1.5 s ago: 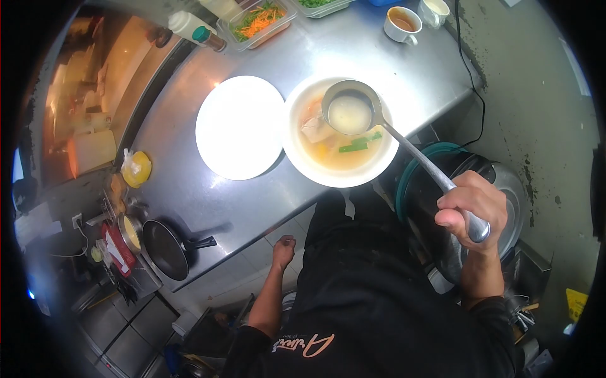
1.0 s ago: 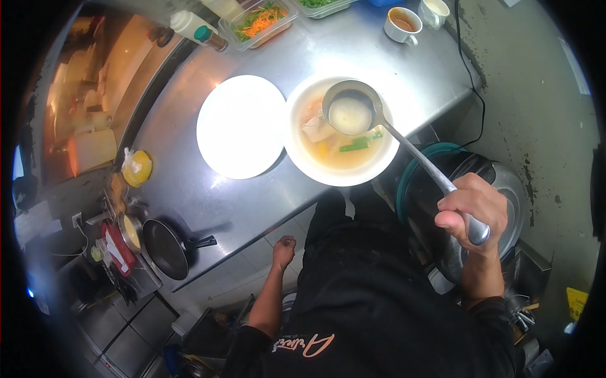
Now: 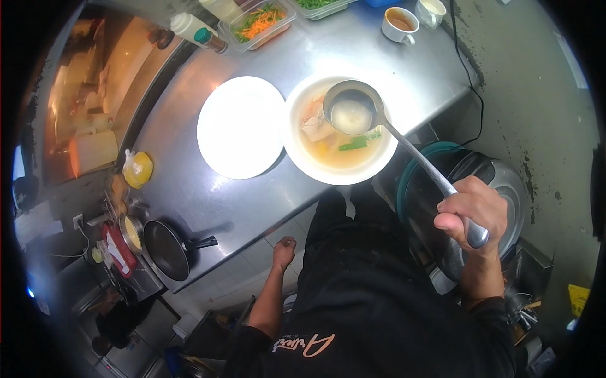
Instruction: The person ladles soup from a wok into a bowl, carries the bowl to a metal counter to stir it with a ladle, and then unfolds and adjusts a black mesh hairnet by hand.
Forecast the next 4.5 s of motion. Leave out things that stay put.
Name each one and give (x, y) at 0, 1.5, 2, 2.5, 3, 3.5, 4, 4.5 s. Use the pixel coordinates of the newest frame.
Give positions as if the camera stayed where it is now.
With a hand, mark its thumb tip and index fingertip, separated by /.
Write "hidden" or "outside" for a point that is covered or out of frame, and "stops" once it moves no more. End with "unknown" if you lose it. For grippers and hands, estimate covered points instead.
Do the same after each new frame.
metal soup ladle: (392, 131) (400, 140) (407, 141) (413, 139) (418, 140) (421, 139) (432, 140) (508, 168)
left hand: (293, 242)/(292, 240) (294, 243)/(293, 241) (294, 242)/(293, 240) (294, 241)/(292, 239) (292, 239)/(291, 237) (290, 239)/(289, 234) (288, 236)/(286, 232) (294, 226)/(296, 222)
right hand: (425, 228)/(446, 207) (429, 237)/(447, 218) (433, 237)/(452, 223) (435, 234)/(454, 224) (437, 234)/(455, 226) (437, 234)/(456, 228) (447, 236)/(465, 230) (490, 240)/(500, 239)

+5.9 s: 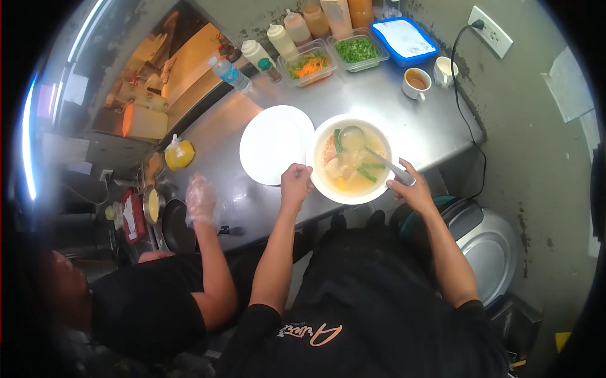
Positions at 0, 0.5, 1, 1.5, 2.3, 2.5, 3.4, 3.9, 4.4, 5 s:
left hand: (308, 167)/(308, 169) (300, 183)/(309, 187) (398, 286)/(392, 283) (396, 364)/(399, 357) outside outside outside outside outside outside
right hand: (389, 184)/(397, 161) (401, 198)/(403, 183) (383, 302)/(393, 291) (373, 356)/(372, 354) outside outside outside outside outside outside

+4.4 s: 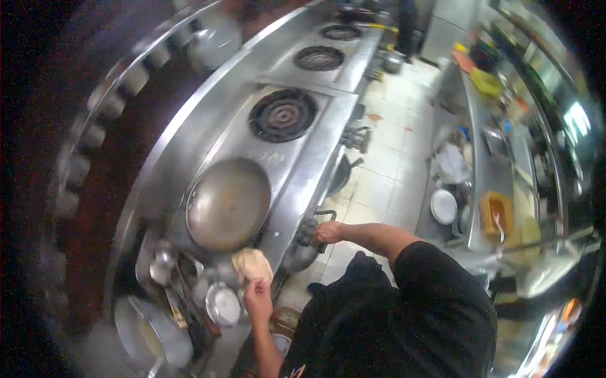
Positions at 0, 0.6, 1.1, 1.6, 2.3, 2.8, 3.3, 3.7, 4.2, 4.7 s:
left hand: (267, 283)/(260, 279) (336, 224)/(327, 216) (391, 159)/(385, 156) (408, 88)/(404, 90) (389, 67)/(387, 71) (404, 39)/(403, 42) (414, 32)/(413, 34) (434, 31)/(434, 33) (452, 37)/(452, 38) (478, 46)/(479, 48)
right hand: (317, 240)/(319, 238) (335, 234)/(329, 233) (407, 159)/(404, 157) (436, 163)/(435, 169) (439, 84)/(437, 89) (441, 58)/(438, 62) (438, 40)/(435, 42) (444, 37)/(441, 39) (453, 41)/(452, 42) (477, 50)/(476, 52)

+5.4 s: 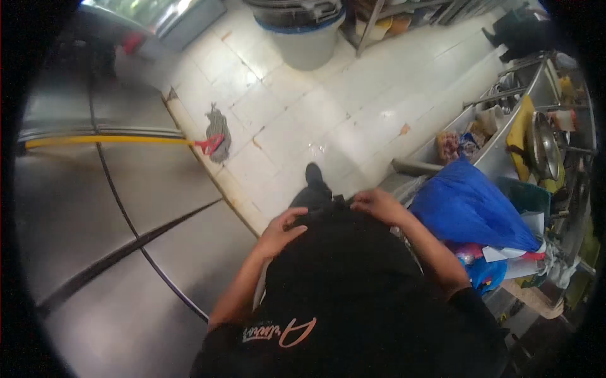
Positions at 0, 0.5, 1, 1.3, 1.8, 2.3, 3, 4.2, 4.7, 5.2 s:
black mesh hairnet with straps: (338, 203) (332, 146) (417, 76) (433, 57) (451, 21) (471, 12) hidden hidden (558, 77) (560, 81)
left hand: (303, 224)/(305, 215) (317, 150)/(316, 151) (413, 80)/(403, 82) (433, 55)/(424, 55) (448, 19)/(442, 16) (469, 13)/(463, 11) outside (519, 38)/(520, 40) (562, 80)/(566, 86) (573, 87)/(570, 88)
right hand: (352, 208)/(354, 207) (350, 145)/(347, 137) (417, 64)/(413, 73) (434, 54)/(430, 60) (453, 19)/(450, 24) (477, 13)/(470, 12) unknown

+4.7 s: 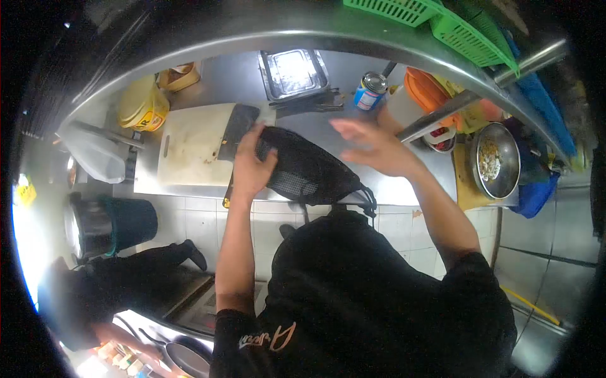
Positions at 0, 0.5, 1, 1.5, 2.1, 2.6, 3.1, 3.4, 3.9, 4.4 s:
black mesh hairnet with straps: (305, 170) (317, 161) (331, 159) (315, 156) (277, 191) (269, 190) (278, 185) (282, 185) (290, 183) (294, 185)
left hand: (272, 149)/(267, 127) (240, 103)/(245, 108) (263, 116)/(260, 108) (261, 167)/(257, 147) (189, 175)/(198, 162) (224, 191)/(214, 178) (196, 194)/(194, 184) (146, 237)/(139, 235) (247, 188)/(227, 176) (240, 187)/(236, 183)
right hand: (344, 165)/(334, 127) (382, 175)/(380, 168) (291, 208)/(277, 143) (256, 204)/(230, 210) (262, 113)/(249, 138) (250, 154)/(244, 130) (273, 112)/(268, 91) (271, 158)/(251, 138) (248, 156)/(244, 154) (246, 171)/(245, 167)

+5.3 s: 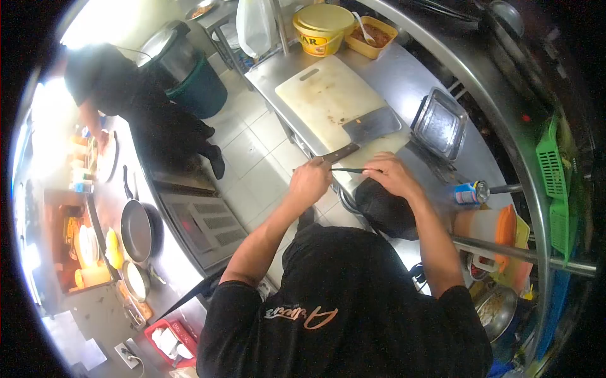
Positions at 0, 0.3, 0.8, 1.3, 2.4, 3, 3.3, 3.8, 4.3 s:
black mesh hairnet with straps: (386, 207) (386, 206) (374, 201) (366, 205) (360, 239) (368, 241) (363, 241) (360, 263) (356, 254)
left hand: (327, 173)/(325, 171) (308, 177)/(304, 177) (282, 171)/(278, 171) (285, 180)/(281, 180) (257, 242)/(247, 240) (256, 245)/(276, 240) (261, 231)/(271, 229) (276, 264)/(263, 246) (296, 264)/(282, 243)
right hand: (367, 173)/(368, 171) (376, 169)/(376, 166) (366, 162)/(368, 160) (311, 177)/(299, 158) (289, 200)/(282, 196) (300, 204)/(292, 202) (308, 211)/(301, 208) (292, 235)/(283, 232) (305, 241)/(296, 245)

